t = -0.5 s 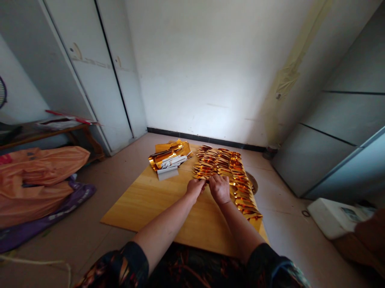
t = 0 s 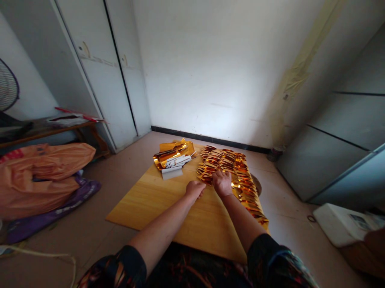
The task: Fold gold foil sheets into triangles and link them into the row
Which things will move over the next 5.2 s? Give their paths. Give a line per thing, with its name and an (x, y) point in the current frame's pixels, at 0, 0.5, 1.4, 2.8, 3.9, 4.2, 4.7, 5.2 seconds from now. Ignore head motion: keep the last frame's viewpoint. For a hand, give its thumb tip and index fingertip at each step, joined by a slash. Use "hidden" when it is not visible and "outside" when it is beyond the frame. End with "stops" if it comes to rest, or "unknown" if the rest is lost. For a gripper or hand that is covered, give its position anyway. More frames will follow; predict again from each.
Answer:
gold foil sheet with white back: hidden hidden hidden (172, 160) (171, 157) (168, 156) (159, 144) (190, 166)
left hand: (206, 185)/(205, 189) (205, 187)/(204, 189) (204, 186)/(207, 178) (170, 163)/(170, 165) (168, 161)/(165, 164) (162, 156)/(163, 161) (151, 146)/(153, 151) (180, 163)/(181, 166)
right hand: (214, 176)/(214, 179) (214, 175)/(214, 178) (214, 175)/(213, 176) (205, 200)/(205, 205) (205, 200)/(205, 204) (205, 200)/(205, 204) (204, 200)/(204, 204) (188, 199)/(188, 188)

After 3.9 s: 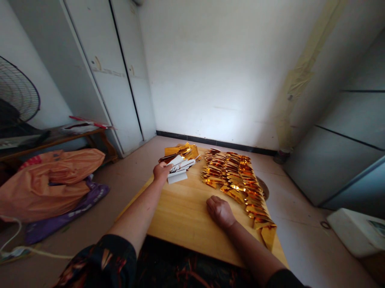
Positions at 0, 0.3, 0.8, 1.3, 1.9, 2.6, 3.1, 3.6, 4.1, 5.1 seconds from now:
gold foil sheet with white back: (176, 161) (173, 160) (164, 149) (194, 170) (201, 193) (201, 214) (202, 215) (202, 215) (197, 200) (200, 201)
left hand: (172, 164)/(170, 168) (167, 160)/(168, 165) (156, 150)/(159, 155) (185, 167)/(186, 169) (205, 205)/(205, 203) (192, 201)/(199, 189) (200, 202)/(204, 204) (201, 209)/(206, 203) (192, 200)/(198, 195) (192, 199)/(197, 192)
right hand: (209, 204)/(210, 208) (209, 204)/(210, 208) (209, 204)/(209, 208) (192, 203)/(192, 191) (211, 189)/(216, 180) (209, 213)/(205, 201) (212, 228)/(205, 214) (211, 230)/(205, 229) (208, 198)/(207, 202) (208, 194)/(209, 197)

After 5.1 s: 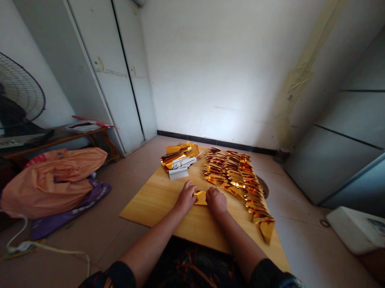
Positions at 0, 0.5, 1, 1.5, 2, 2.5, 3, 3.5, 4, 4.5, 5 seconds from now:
left hand: (193, 196)/(198, 189) (193, 194)/(201, 188) (199, 197)/(201, 197) (197, 200)/(201, 198) (197, 204)/(202, 195) (196, 204)/(201, 195) (189, 203)/(201, 195) (195, 209)/(201, 195) (197, 210)/(200, 195) (197, 208)/(200, 194) (198, 204)/(200, 196)
right hand: (209, 191)/(210, 194) (208, 191)/(210, 193) (209, 192)/(212, 190) (211, 200)/(209, 202) (203, 202)/(207, 201) (212, 204)/(211, 202) (218, 202)/(212, 201) (214, 209)/(210, 205) (208, 208)/(207, 206) (208, 205)/(208, 206) (207, 204)/(205, 202)

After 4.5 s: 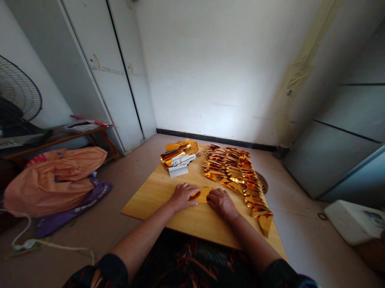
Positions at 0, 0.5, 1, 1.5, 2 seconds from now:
left hand: (197, 204)/(201, 190) (198, 199)/(200, 192) (195, 194)/(196, 195) (195, 189)/(192, 193) (194, 189)/(192, 192)
right hand: (208, 200)/(208, 201) (207, 199)/(205, 197) (209, 193)/(205, 193) (208, 188)/(209, 189) (208, 188)/(209, 189)

